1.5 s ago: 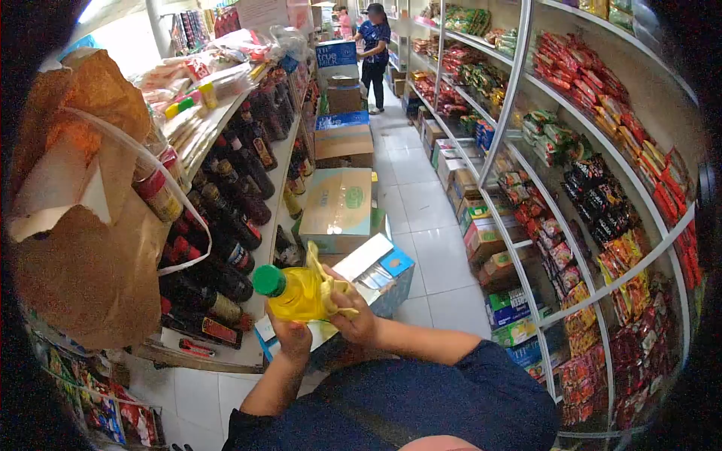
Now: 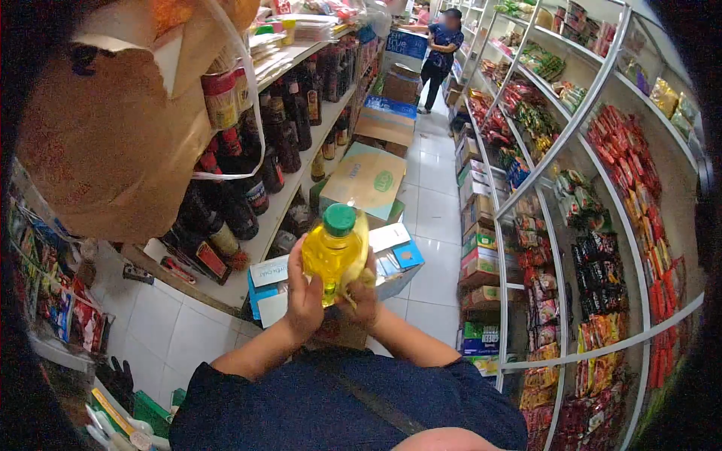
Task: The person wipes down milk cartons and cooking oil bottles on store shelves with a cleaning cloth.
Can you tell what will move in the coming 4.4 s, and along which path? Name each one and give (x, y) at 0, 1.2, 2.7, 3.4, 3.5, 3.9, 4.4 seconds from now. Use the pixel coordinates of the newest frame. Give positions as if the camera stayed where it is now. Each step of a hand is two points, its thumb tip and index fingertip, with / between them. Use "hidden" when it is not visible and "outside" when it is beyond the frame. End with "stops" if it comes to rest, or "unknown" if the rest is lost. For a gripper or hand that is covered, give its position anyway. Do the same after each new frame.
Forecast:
green-capped cooking oil bottle: (334, 257) (306, 255) (334, 246) (300, 282) (297, 296) (300, 293) (324, 293)
yellow cleaning cloth: (357, 262) (345, 249) (478, 309) (319, 249) (305, 254) (350, 280) (533, 422)
left hand: (320, 275)/(301, 239) (313, 276)/(294, 237) (328, 218)/(326, 188) (309, 296)/(276, 265) (311, 312)/(277, 282) (307, 307)/(283, 275) (300, 305)/(289, 264)
right hand: (335, 290)/(348, 259) (337, 262)/(336, 241) (497, 305)/(486, 296) (321, 260)/(314, 253) (319, 266)/(305, 251) (353, 280)/(353, 274) (548, 421)/(545, 412)

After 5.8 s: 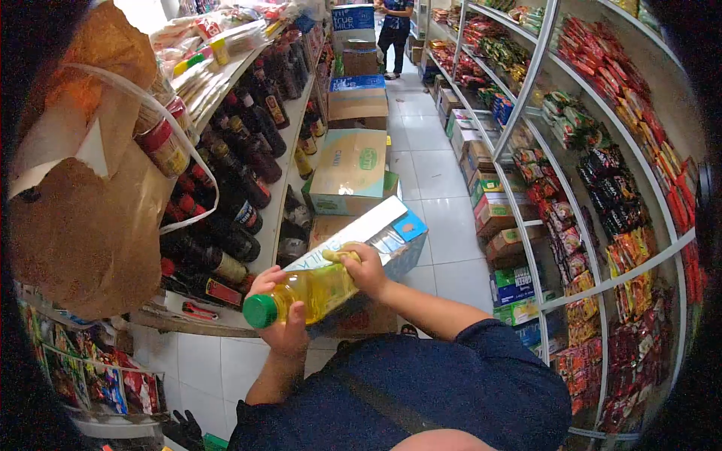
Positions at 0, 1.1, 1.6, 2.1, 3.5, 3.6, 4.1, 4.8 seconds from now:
green-capped cooking oil bottle: (309, 292) (290, 275) (289, 320) (298, 322) (337, 312) (338, 328) (333, 306) (330, 306)
yellow cleaning cloth: (341, 256) (342, 249) (342, 256) (361, 277) (321, 275) (318, 307) (324, 288) (311, 272)
left hand: (300, 303)/(269, 281) (276, 272)/(256, 255) (279, 349)/(256, 323) (277, 363)/(255, 338) (351, 339)/(338, 323) (356, 342)/(342, 330) (342, 308)/(321, 290) (351, 322)/(325, 292)
right hand: (339, 261)/(337, 254) (342, 260)/(340, 245) (344, 259)/(348, 251) (349, 260)/(339, 255) (327, 271)/(322, 263) (321, 307)/(302, 286) (327, 363)/(303, 316) (319, 333)/(321, 297)

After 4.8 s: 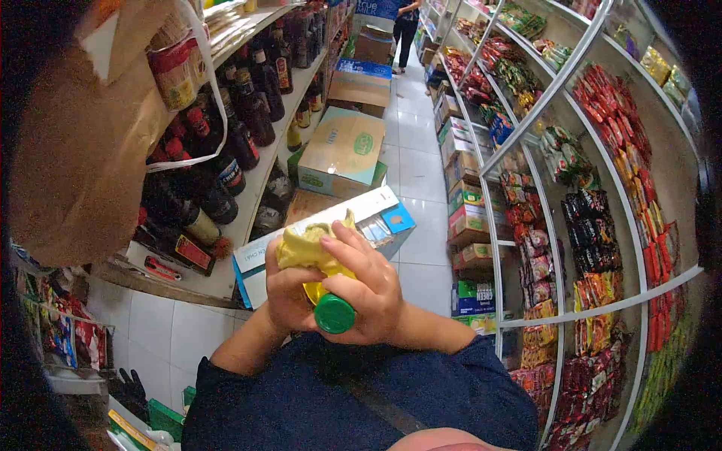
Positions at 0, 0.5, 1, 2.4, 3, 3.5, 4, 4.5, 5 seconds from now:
green-capped cooking oil bottle: (327, 288) (355, 272) (357, 275) (390, 272) (495, 320) (421, 348) (476, 295) (367, 328) (242, 438)
yellow cleaning cloth: (312, 247) (335, 227) (333, 230) (319, 224) hidden hidden hidden (311, 285) (198, 412)
left hand: (344, 308)/(321, 271) (321, 244)/(329, 241) (292, 240)/(320, 249) (305, 249)/(316, 243) (279, 261)/(342, 245) (310, 260)/(313, 236) (327, 241)/(317, 232) (384, 358)/(330, 309) (281, 426)/(217, 427)
right hand: (313, 316)/(325, 277) (332, 314)/(365, 264) (326, 321)/(353, 270) (360, 284)/(390, 247) (485, 363)/(496, 301) (407, 395)/(415, 355) (465, 329)/(476, 280) (404, 353)/(379, 313) outside/(207, 420)

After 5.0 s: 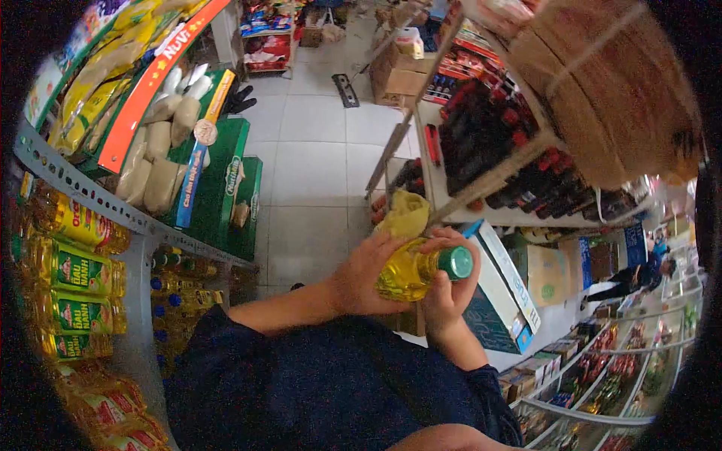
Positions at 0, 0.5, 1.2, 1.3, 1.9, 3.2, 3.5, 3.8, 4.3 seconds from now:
green-capped cooking oil bottle: (412, 271) (216, 175) (200, 159) (170, 138) (146, 132) (288, 286) (263, 336) (255, 359) (262, 440)
yellow cleaning cloth: (406, 214) (373, 211) (327, 208) (309, 213) (325, 227) (345, 259) (347, 297) (352, 309) (327, 360)
left hand: (405, 303)/(404, 239) (283, 239)/(296, 174) (270, 204)/(259, 148) (243, 184)/(235, 129) (239, 224)/(233, 145) (320, 290)/(312, 260) (280, 320)/(250, 307) (264, 343)/(231, 334) (300, 384)/(271, 348)
right hand: (438, 272)/(449, 237) (341, 192)/(326, 186) (307, 228)/(322, 192) (294, 231)/(306, 192) (311, 234)/(315, 217) (355, 240)/(342, 241) (353, 281)/(343, 282) (360, 301)/(352, 299) (320, 367)/(289, 331)

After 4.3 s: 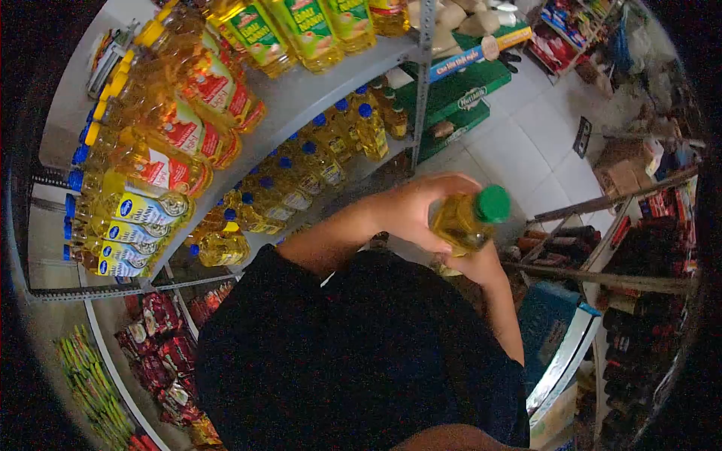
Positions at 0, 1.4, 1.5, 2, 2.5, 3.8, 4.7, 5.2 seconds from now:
green-capped cooking oil bottle: (463, 222) (234, 27) (233, 26) (242, 13) (242, 13) hidden hidden hidden
yellow cleaning cloth: (449, 266) (295, 88) (299, 92) (430, 168) (489, 270) (543, 421) (580, 407) (578, 410)
green-capped cooking oil bottle: (350, 18) (350, 18) (350, 18) (350, 18) outside (546, 393) (565, 375) (567, 375)
left hand: (448, 249)/(482, 195) (298, 98)/(267, 71) (299, 97)/(267, 72) outside outside (541, 441)/outside (581, 421)/(590, 426) (579, 421)/(587, 422)
right hand: (439, 265)/(452, 216) (286, 91)/(292, 63) (287, 92)/(289, 64) (441, 148)/(444, 141) (510, 259)/(512, 249) (542, 435)/(550, 425) (572, 415)/(577, 408) (568, 420)/(576, 412)

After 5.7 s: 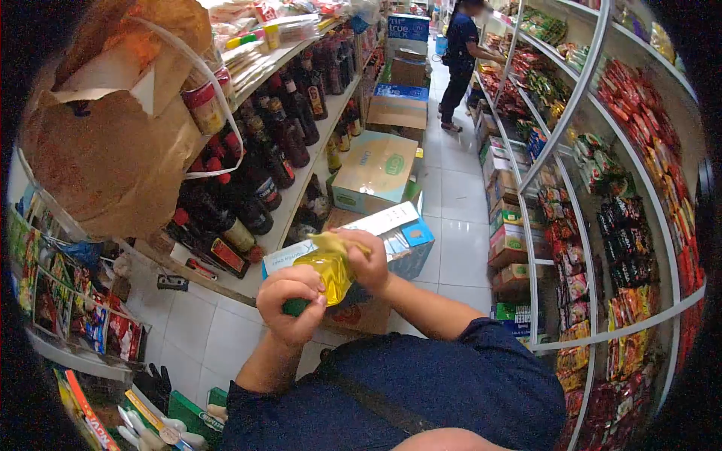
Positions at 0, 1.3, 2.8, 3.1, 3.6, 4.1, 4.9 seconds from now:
yellow cleaning cloth: (335, 244) (323, 254) (346, 240) (348, 243) (339, 240) (309, 368) outside
green-capped cooking oil bottle: (320, 280) (305, 282) (331, 259) (321, 251) (365, 269) (280, 412) outside
left hand: (321, 295)/(311, 295) (309, 291)/(299, 290) (295, 262)/(292, 252) (298, 258)/(270, 220) (378, 282)/(362, 279) outside unknown
right hand: (347, 247)/(336, 240) (334, 251)/(327, 247) (346, 246)/(343, 238) (335, 261)/(336, 236) (346, 252)/(338, 244) (308, 381)/(311, 379) outside

